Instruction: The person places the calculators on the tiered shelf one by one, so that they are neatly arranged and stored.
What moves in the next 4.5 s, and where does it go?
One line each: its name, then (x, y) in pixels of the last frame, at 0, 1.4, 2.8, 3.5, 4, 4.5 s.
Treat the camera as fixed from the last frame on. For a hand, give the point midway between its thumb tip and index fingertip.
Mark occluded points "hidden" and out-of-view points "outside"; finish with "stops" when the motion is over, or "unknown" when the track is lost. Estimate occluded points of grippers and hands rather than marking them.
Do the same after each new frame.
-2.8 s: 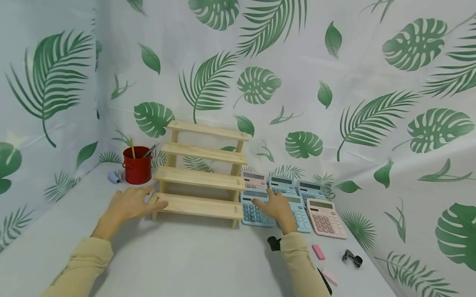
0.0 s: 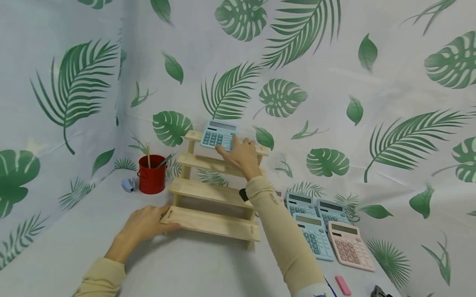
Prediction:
light blue calculator: (314, 237) (312, 234) (284, 156) (258, 141) (253, 140) (253, 141)
right hand: (234, 140) (311, 227) (285, 151) (262, 142) (257, 142) (264, 141)

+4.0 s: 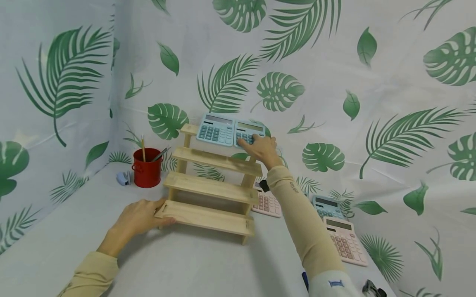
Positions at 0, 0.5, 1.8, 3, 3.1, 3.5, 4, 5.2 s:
pink calculator: (345, 241) (345, 241) (343, 240) (331, 221) (325, 216) (293, 197) (258, 177) (216, 159)
right hand: (254, 137) (261, 136) (339, 214) (330, 209) (324, 203) (292, 184) (259, 170) (224, 161)

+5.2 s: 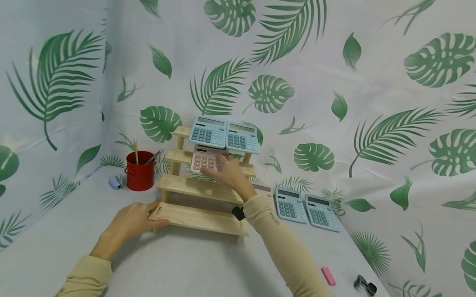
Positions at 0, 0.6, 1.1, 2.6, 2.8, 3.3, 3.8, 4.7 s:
pink calculator: (210, 160) (193, 155) stops
pink calculator: (263, 197) (263, 197) (263, 197) (260, 200) (260, 201) (268, 190) (268, 180) (235, 166)
right hand: (218, 162) (202, 157) (220, 170) (262, 196) (259, 201) (270, 190) (271, 181) (237, 173)

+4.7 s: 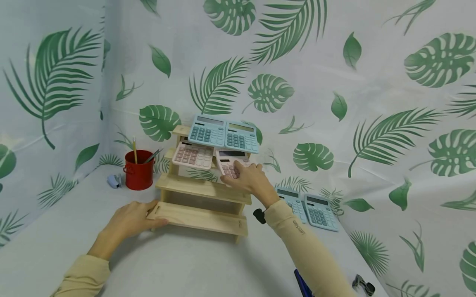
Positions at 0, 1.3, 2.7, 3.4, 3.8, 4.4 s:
light blue calculator: (292, 205) (292, 205) (288, 205) (280, 207) (265, 208) (228, 200)
right hand: (236, 172) (244, 168) (290, 205) (282, 205) (271, 209) (234, 203)

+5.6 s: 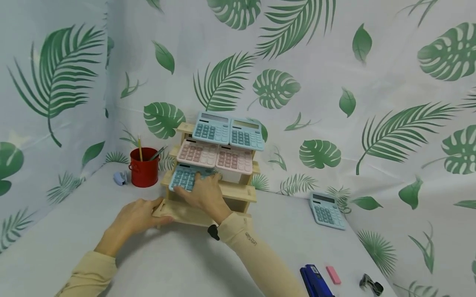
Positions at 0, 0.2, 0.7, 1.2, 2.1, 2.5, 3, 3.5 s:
light blue calculator: (327, 211) (327, 211) (327, 211) (326, 209) (321, 213) (303, 204) (262, 203) (233, 194)
right hand: (197, 179) (201, 180) (260, 196) (321, 202) (324, 212) (310, 207) (272, 211) (241, 200)

